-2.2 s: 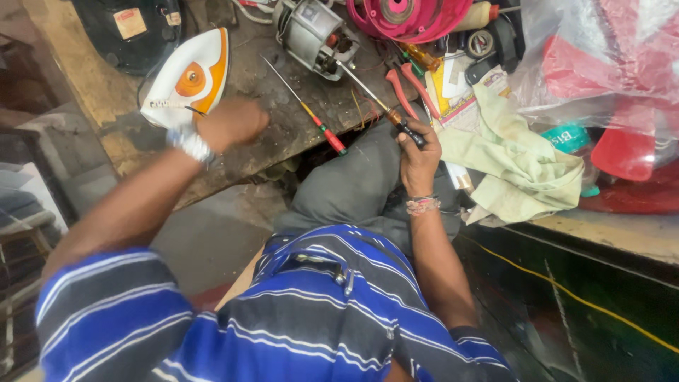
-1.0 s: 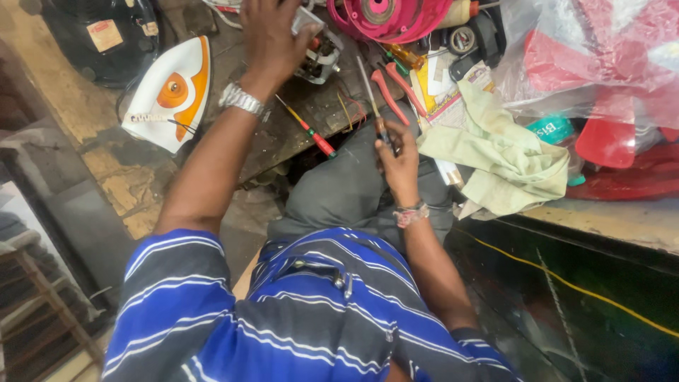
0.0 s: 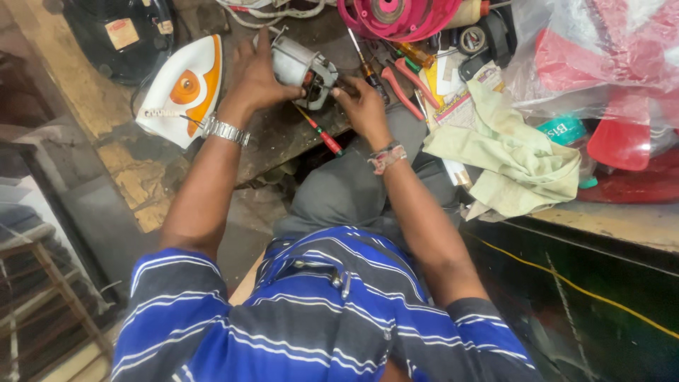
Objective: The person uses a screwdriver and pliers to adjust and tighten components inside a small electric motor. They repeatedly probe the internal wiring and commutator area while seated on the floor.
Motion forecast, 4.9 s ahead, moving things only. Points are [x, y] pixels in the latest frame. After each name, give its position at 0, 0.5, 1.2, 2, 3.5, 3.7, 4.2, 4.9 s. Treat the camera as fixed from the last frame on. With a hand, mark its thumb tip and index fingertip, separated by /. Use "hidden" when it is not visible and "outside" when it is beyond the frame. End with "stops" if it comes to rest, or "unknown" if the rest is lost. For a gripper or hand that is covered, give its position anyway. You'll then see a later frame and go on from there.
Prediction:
small silver electric motor: [302, 70] [303, 49] [357, 62] stops
red, green and yellow screwdriver: [311, 121] [311, 121] [311, 121] [365, 87] [384, 16] [389, 18] [390, 20] [375, 30]
red-handled pliers: [399, 79] [399, 79] [398, 71] [417, 95] [499, 97] [533, 97] [572, 97] [443, 64]
left hand: [301, 93]/[263, 21] [313, 80]/[260, 5] [302, 112]/[300, 81] [332, 88]/[342, 80] [367, 35]/[366, 22] [369, 35]/[370, 24] [370, 37]/[372, 26] [363, 34]/[361, 24]
right hand: [335, 95]/[342, 82] [337, 82]/[342, 64] [380, 99]/[381, 84] [418, 106]/[435, 84] [474, 131]/[493, 117] [496, 131]/[525, 114] [525, 135]/[561, 116] [451, 103]/[471, 54]

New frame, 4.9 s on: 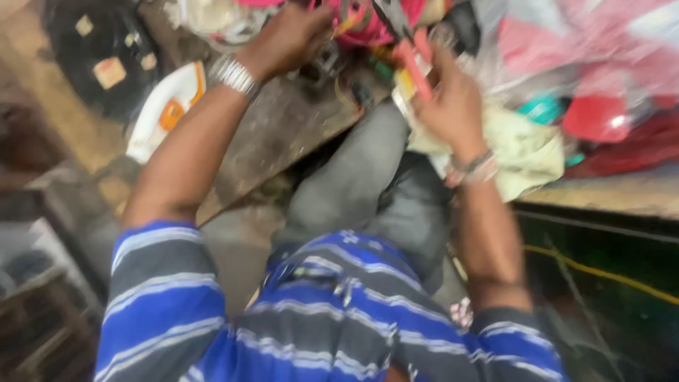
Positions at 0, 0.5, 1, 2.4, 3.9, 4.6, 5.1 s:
red, green and yellow screwdriver: [345, 24] [353, 41] [362, 58] [344, 7] [350, 5] outside outside
red-handled pliers: [408, 48] [389, 104] [425, 91] [419, 134] [458, 96] [501, 13] [515, 20]
left hand: [335, 30]/[332, 20] [338, 102]/[334, 102] [354, 96]/[358, 94] [328, 30]/[328, 20] [330, 31]/[331, 21] [326, 25]/[328, 13] [324, 27]/[325, 17]
right hand: [427, 89]/[441, 38] [370, 147]/[387, 114] [393, 120]/[415, 92] [395, 164]/[419, 140] [424, 130]/[462, 97] [479, 46]/outside [477, 66]/[517, 5]

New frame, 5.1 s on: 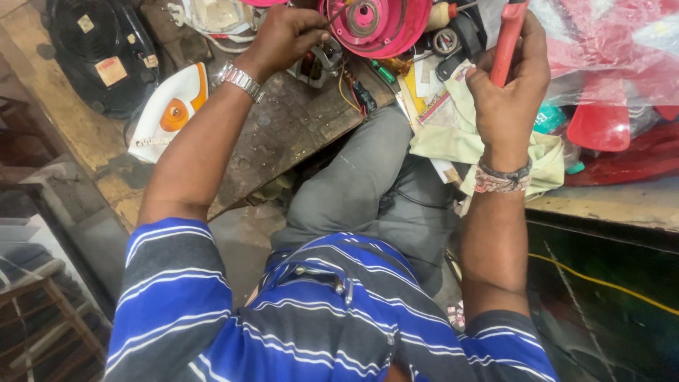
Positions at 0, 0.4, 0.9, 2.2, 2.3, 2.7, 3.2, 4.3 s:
red, green and yellow screwdriver: [344, 7] [345, 10] [342, 12] [332, 11] [331, 11] [331, 11] [324, 8] [335, 16]
red-handled pliers: [510, 30] [516, 30] [523, 28] [501, 18] [501, 18] [499, 18] hidden [508, 22]
right hand: [475, 73]/[512, 16] [479, 73]/[519, 15] [492, 68]/[520, 21] [475, 51]/[492, 20] [474, 50]/[492, 20] [475, 49]/[490, 18] [460, 5]/[464, 2] [478, 56]/[497, 18]

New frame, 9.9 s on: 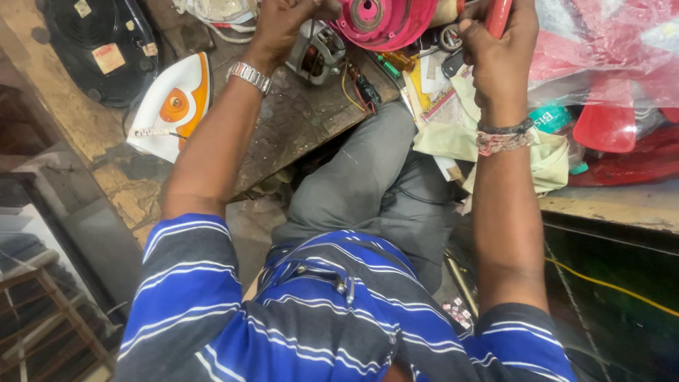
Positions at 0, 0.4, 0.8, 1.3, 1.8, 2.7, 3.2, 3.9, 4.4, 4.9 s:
small silver electric motor: [311, 48] [311, 48] [311, 48] [311, 48] [311, 48] [311, 48] [311, 48] [311, 48] [234, 83] [254, 85]
red, green and yellow screwdriver: hidden hidden hidden [411, 56] [410, 44] [402, 44] [401, 44] [389, 46] [238, 113] [225, 107]
red-handled pliers: [499, 13] [489, 19] [498, 26] [525, 34] [503, 19] [494, 20] [499, 21] [541, 73] [402, 135] [383, 142]
left hand: outside [336, 14]/[346, 11] [346, 5]/[348, 21] [400, 66]/[397, 48] [403, 54]/[400, 39] [400, 53]/[396, 37] [400, 51]/[396, 36] [387, 46]/[386, 34] [237, 106]/[230, 88] [235, 105]/[232, 90]
right hand: [463, 23]/[483, 3] [453, 37]/[476, 3] [460, 49]/[491, 10] [472, 50]/[511, 22] [454, 44]/[491, 8] [447, 46]/[480, 8] [458, 49]/[490, 21] [493, 105]/[522, 79] [374, 157]/[391, 137] [365, 165]/[379, 142]

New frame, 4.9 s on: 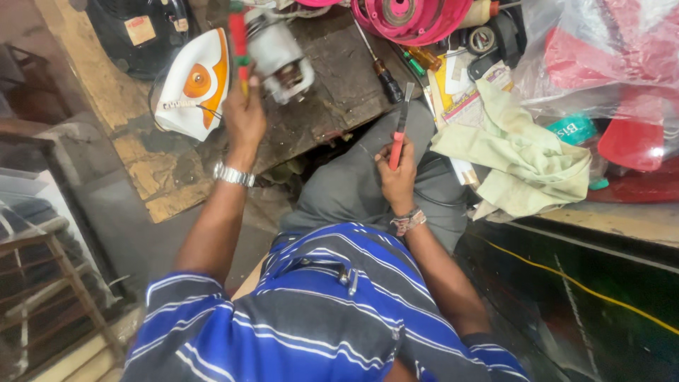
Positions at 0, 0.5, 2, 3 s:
small silver electric motor: [277, 58] [296, 39] [324, 32] [319, 32]
red, green and yellow screwdriver: [244, 81] [256, 45] [298, 36] [366, 128]
red-handled pliers: [400, 133] [400, 131] [393, 125] [490, 115]
left hand: [254, 79]/[252, 63] [269, 44]/[272, 23] [310, 41]/[301, 19] [365, 136]/[373, 122]
right hand: [378, 155]/[396, 132] [379, 156]/[395, 133] [375, 153]/[392, 129] [434, 134]/[464, 106]

